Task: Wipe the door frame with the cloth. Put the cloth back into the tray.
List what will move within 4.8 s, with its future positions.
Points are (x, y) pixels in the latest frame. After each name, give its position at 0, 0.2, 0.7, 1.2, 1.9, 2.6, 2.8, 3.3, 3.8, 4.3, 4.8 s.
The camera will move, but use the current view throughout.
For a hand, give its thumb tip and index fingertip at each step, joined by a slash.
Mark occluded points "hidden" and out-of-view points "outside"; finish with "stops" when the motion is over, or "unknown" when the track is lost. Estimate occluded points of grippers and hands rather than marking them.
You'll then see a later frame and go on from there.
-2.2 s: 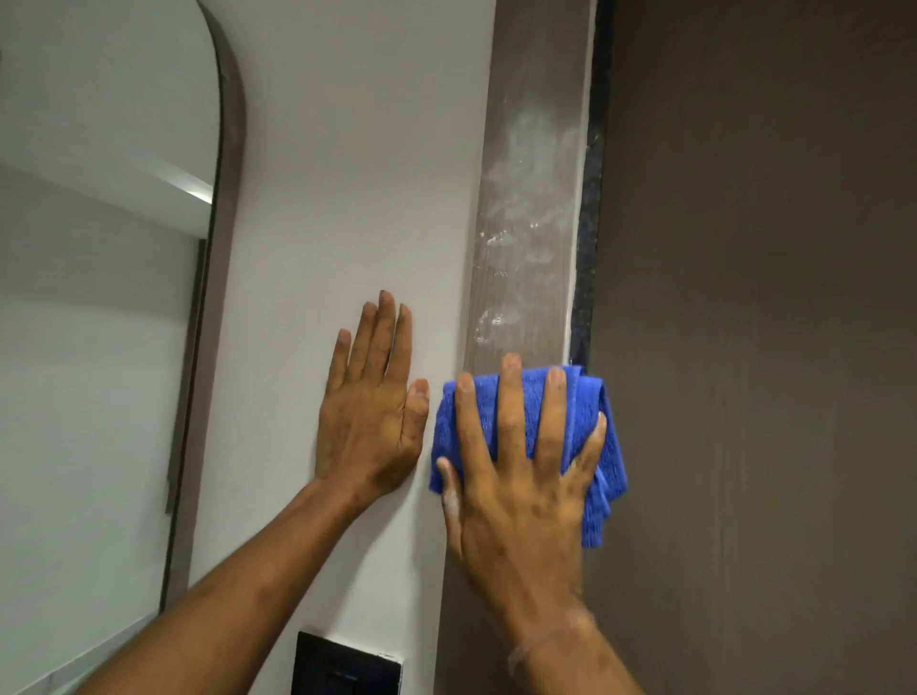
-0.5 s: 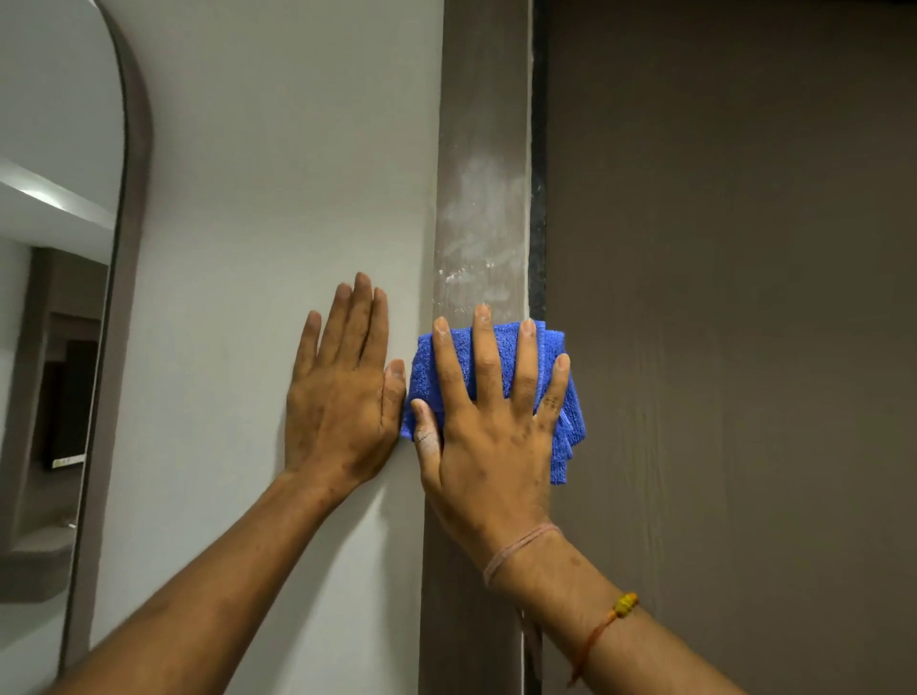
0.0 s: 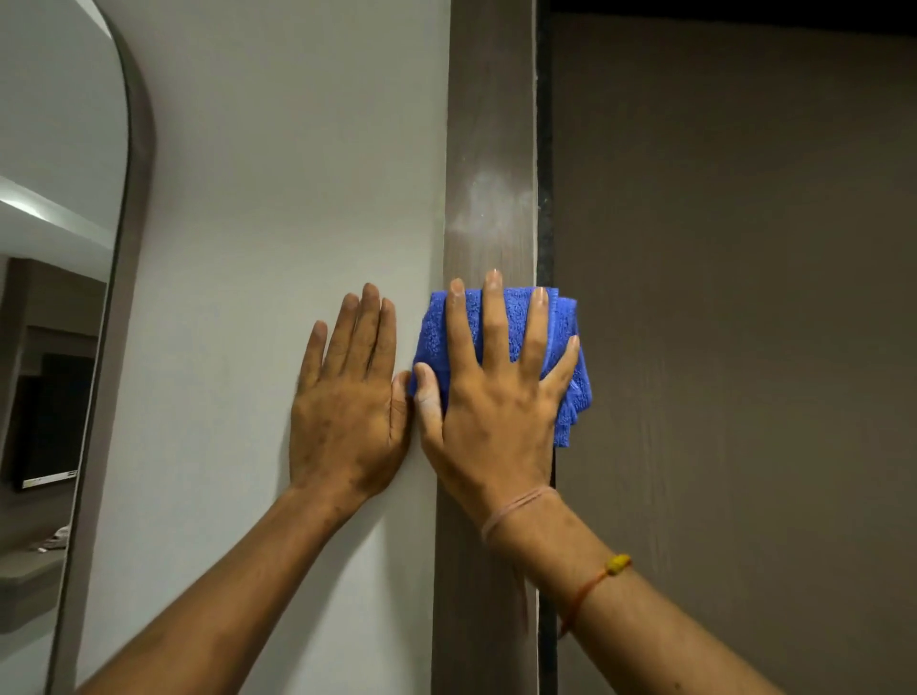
blue cloth: (502, 358) (504, 307) (501, 262) (501, 297) (500, 291) (499, 201) (497, 303) (495, 256) (533, 381) hidden hidden
left hand: (404, 368)/(383, 301) (403, 369)/(382, 301) (403, 372)/(382, 302) (396, 300)/(368, 225) (400, 267)/(381, 195) (392, 278)/(369, 207) (390, 281)/(370, 210) (386, 297)/(364, 228) (408, 371)/(373, 309) unknown
right hand: (420, 362)/(459, 286) (424, 317)/(453, 240) (424, 270)/(453, 188) (425, 307)/(457, 226) (426, 305)/(454, 224) (430, 202)/(459, 128) (422, 311)/(458, 234) (421, 258)/(457, 182) (518, 385)/(550, 325) unknown

